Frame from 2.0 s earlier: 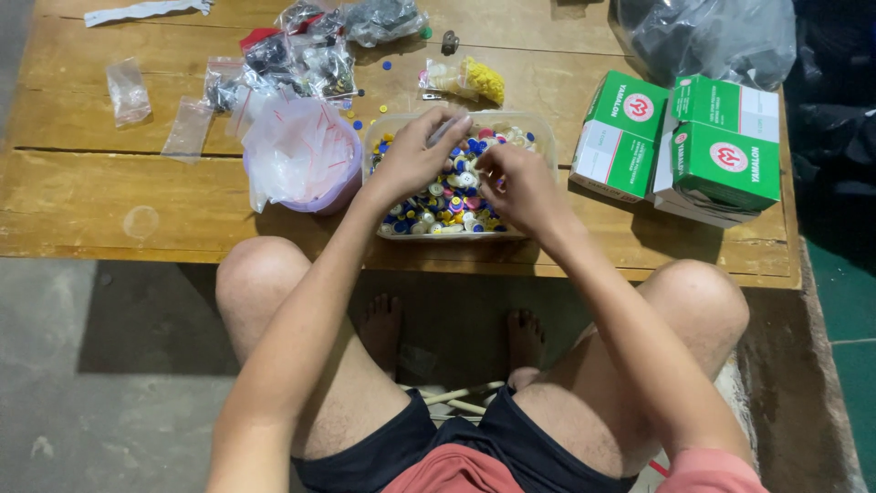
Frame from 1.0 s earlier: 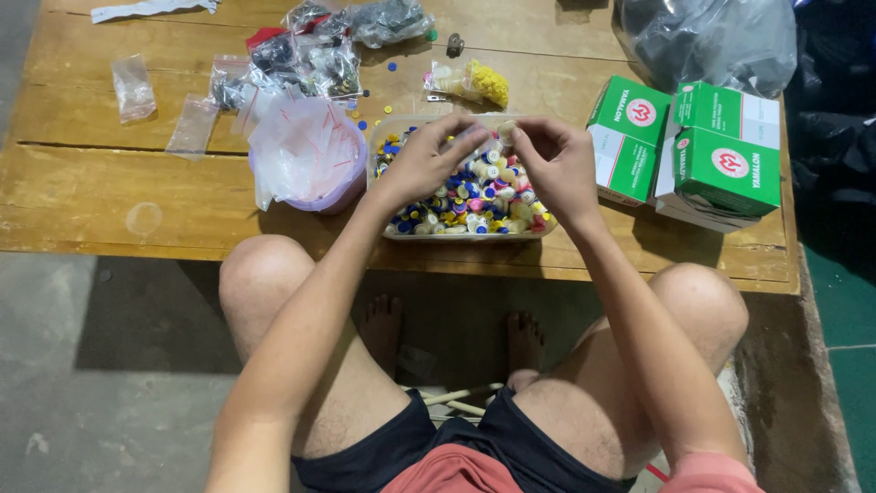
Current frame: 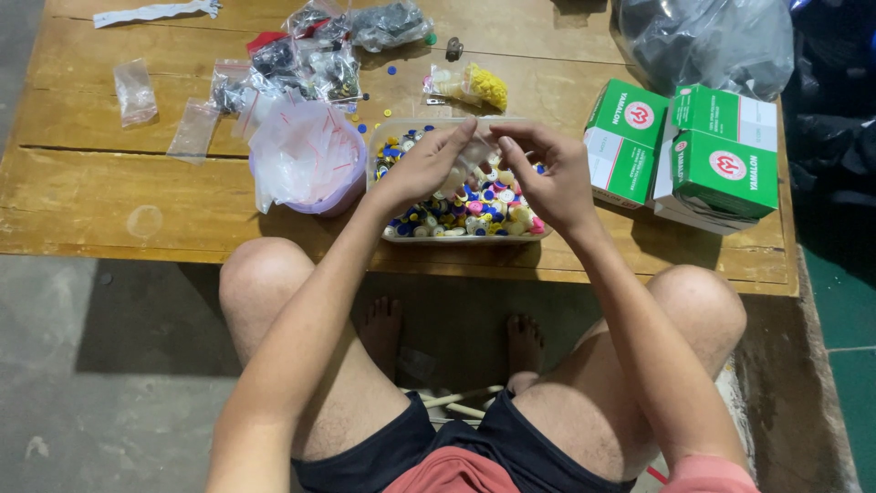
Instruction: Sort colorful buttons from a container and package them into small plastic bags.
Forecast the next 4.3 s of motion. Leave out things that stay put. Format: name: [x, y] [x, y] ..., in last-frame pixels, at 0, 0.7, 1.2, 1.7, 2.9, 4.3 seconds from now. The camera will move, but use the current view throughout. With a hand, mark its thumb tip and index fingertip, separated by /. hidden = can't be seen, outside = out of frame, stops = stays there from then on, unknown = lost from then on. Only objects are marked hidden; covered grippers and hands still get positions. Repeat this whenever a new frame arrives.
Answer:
small clear zip bag of cream buttons: [474, 151] [457, 120] [452, 117] [454, 117] [481, 155] [423, 106]
left hand: [476, 116]/[500, 147] [482, 144]/[473, 111] [477, 123]/[464, 104] [482, 125]/[459, 97] [500, 176]/[504, 125] [412, 68]/[446, 71]
right hand: [503, 140]/[490, 124] [503, 155]/[499, 138] [486, 180]/[479, 167] [489, 172]/[485, 161] [510, 139]/[506, 129] [448, 174]/[460, 153]

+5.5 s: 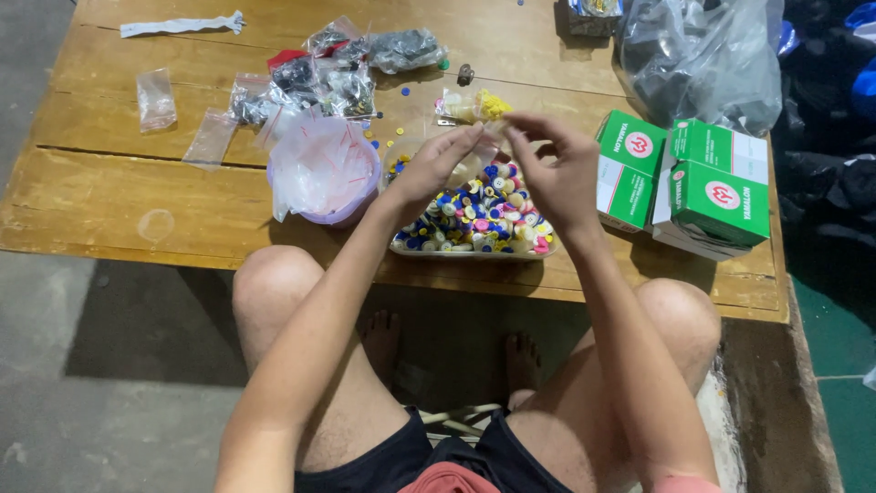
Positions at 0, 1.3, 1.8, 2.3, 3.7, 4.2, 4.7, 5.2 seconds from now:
small clear zip bag of cream buttons: [475, 153] [452, 131] [465, 150] [468, 161] [479, 145] [478, 160] [457, 130] [446, 133]
left hand: [476, 132]/[499, 140] [440, 101]/[467, 117] [470, 122]/[487, 137] [478, 124]/[502, 142] [494, 167]/[490, 143] [489, 121]/[507, 133] [458, 107]/[467, 111] [448, 103]/[447, 111]
right hand: [503, 131]/[503, 113] [483, 181]/[481, 173] [511, 128]/[515, 120] [491, 137]/[486, 139] [501, 141]/[498, 131] [502, 148]/[492, 144] [504, 161]/[503, 154] [481, 216]/[481, 202]

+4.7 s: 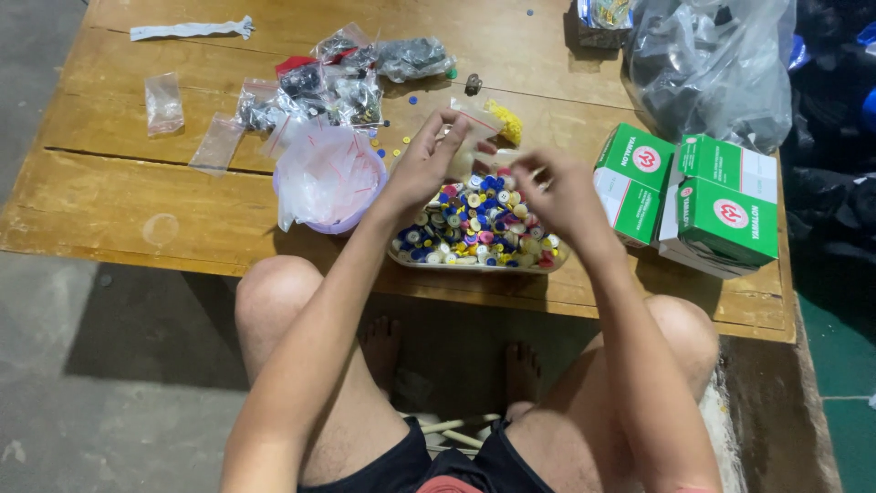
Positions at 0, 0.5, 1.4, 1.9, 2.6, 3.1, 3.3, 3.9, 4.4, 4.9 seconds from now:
small clear zip bag of cream buttons: [465, 142] [454, 145] [463, 138] [460, 129] [468, 157] [476, 152] [475, 154] [484, 152] [485, 163] [466, 140]
left hand: [468, 121]/[476, 124] [457, 116]/[456, 123] [456, 112]/[470, 110] [458, 111]/[475, 117] [474, 133]/[478, 143] [479, 134]/[490, 138] [501, 166]/[493, 125] [510, 149]/[506, 139] [511, 183]/[510, 145] [463, 117]/[482, 132]
right hand: [512, 174]/[511, 166] [487, 227]/[487, 213] [483, 224]/[478, 215] [495, 206]/[496, 181] [483, 204]/[478, 188] [495, 171]/[492, 163] [500, 163]/[498, 158] [525, 148]/[516, 142] [509, 155]/[505, 144] [503, 185]/[499, 172]

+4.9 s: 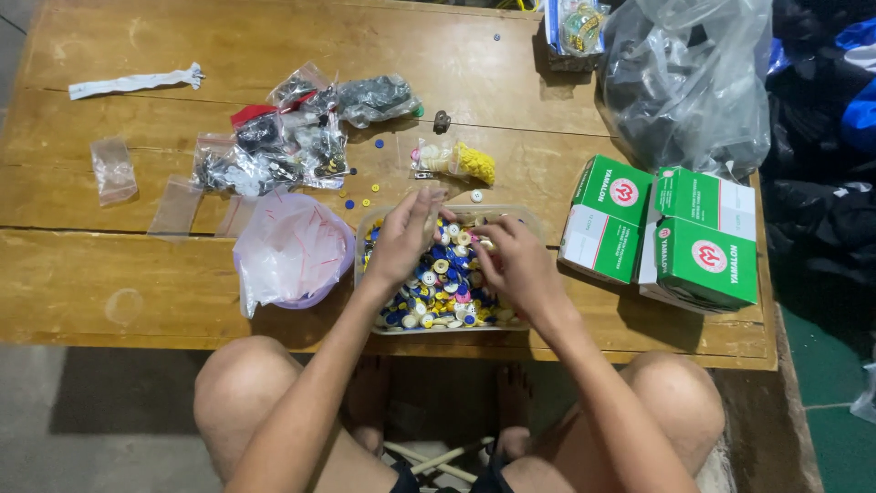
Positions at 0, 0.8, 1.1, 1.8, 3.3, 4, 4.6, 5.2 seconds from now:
small clear zip bag of cream buttons: [431, 208] [428, 208] [426, 207] [437, 217] [457, 237] [459, 244] [434, 211] [411, 217]
left hand: [426, 190]/[449, 194] [433, 191]/[444, 186] [439, 194]/[446, 184] [463, 215]/[452, 187] [484, 253]/[480, 207] [480, 261]/[479, 218] [458, 215]/[448, 195] [390, 186]/[415, 185]
right hand: [474, 247]/[470, 233] [439, 256]/[441, 234] [440, 253]/[438, 239] [464, 225]/[466, 213] [484, 225]/[488, 187] [486, 240]/[485, 211] [506, 223]/[505, 205] [447, 265]/[442, 246]

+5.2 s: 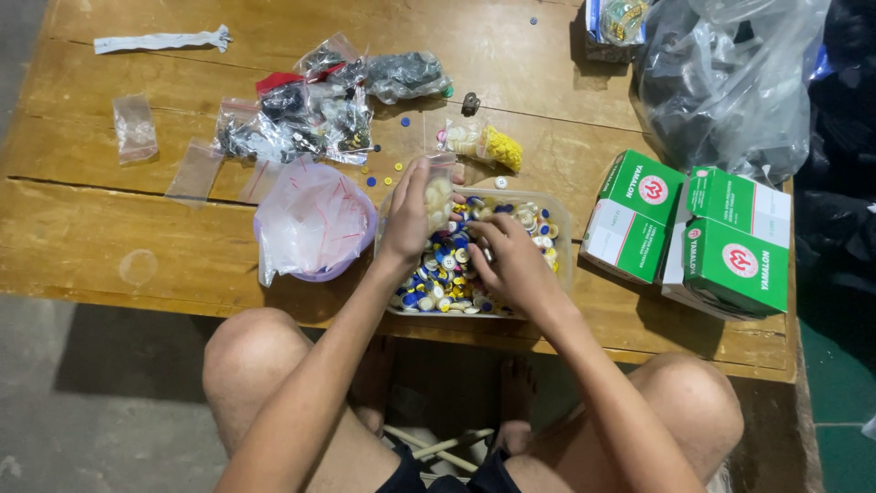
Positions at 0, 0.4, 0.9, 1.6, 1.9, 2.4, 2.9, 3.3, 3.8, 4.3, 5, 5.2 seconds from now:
small clear zip bag of cream buttons: [438, 194] [441, 186] [442, 191] [448, 194] [458, 204] [457, 200] [454, 198] [472, 213] [476, 210] [489, 223] [450, 185] [442, 188]
white round button: hidden hidden hidden hidden hidden [491, 226] [499, 217] [498, 226] [517, 213] hidden hidden hidden
left hand: [419, 160]/[444, 162] [450, 163]/[453, 152] [425, 155]/[454, 156] [432, 159]/[456, 164] [495, 222]/[473, 176] [485, 213]/[475, 172] [483, 206]/[469, 168] [503, 228]/[499, 180] [500, 216]/[498, 184] [501, 247]/[500, 202] [474, 178]/[467, 174] [454, 158]/[458, 169]
right hand: [470, 248]/[466, 227] [478, 239]/[477, 224] [476, 250]/[477, 238] [479, 236]/[474, 228] [495, 215]/[492, 207] [499, 216]/[498, 206] [503, 220]/[504, 208] [507, 220]/[494, 217] [533, 239]/[514, 199] [524, 229]/[503, 192] [498, 240]/[500, 223] [494, 250]/[485, 236]

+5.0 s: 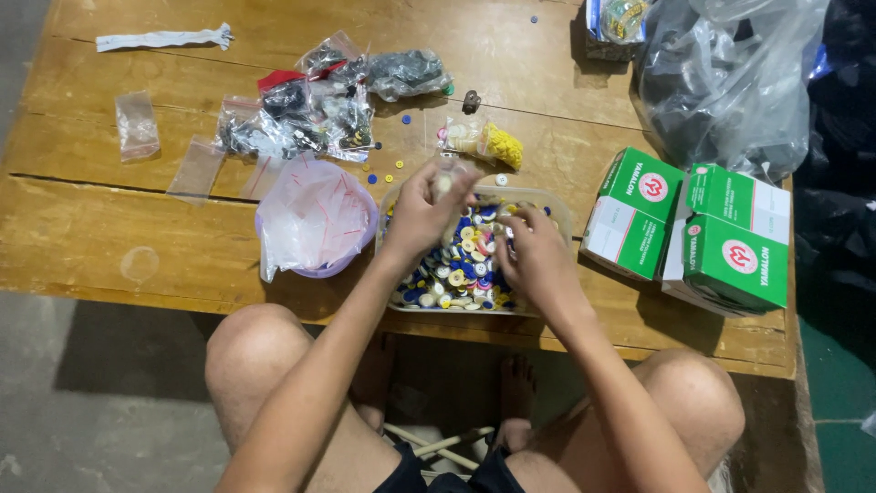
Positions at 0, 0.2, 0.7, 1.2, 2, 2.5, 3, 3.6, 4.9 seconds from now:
small clear zip bag of cream buttons: [450, 182] [442, 185] [456, 197] [450, 189] [461, 200] [455, 198] [456, 195] [464, 202] [490, 224]
left hand: [474, 176]/[467, 171] [454, 156]/[458, 167] [469, 177]/[460, 167] [474, 180]/[469, 182] [484, 224]/[475, 192] [481, 219]/[469, 189] [492, 221]/[472, 192] [498, 225]/[486, 198] [499, 207]/[512, 209]
right hand: [498, 238]/[500, 221] [494, 248]/[485, 234] [498, 264]/[486, 245] [498, 251]/[495, 244] [499, 225]/[492, 209] [505, 220]/[506, 191] [497, 220]/[503, 206] [497, 222]/[504, 209] [515, 215]/[499, 207]

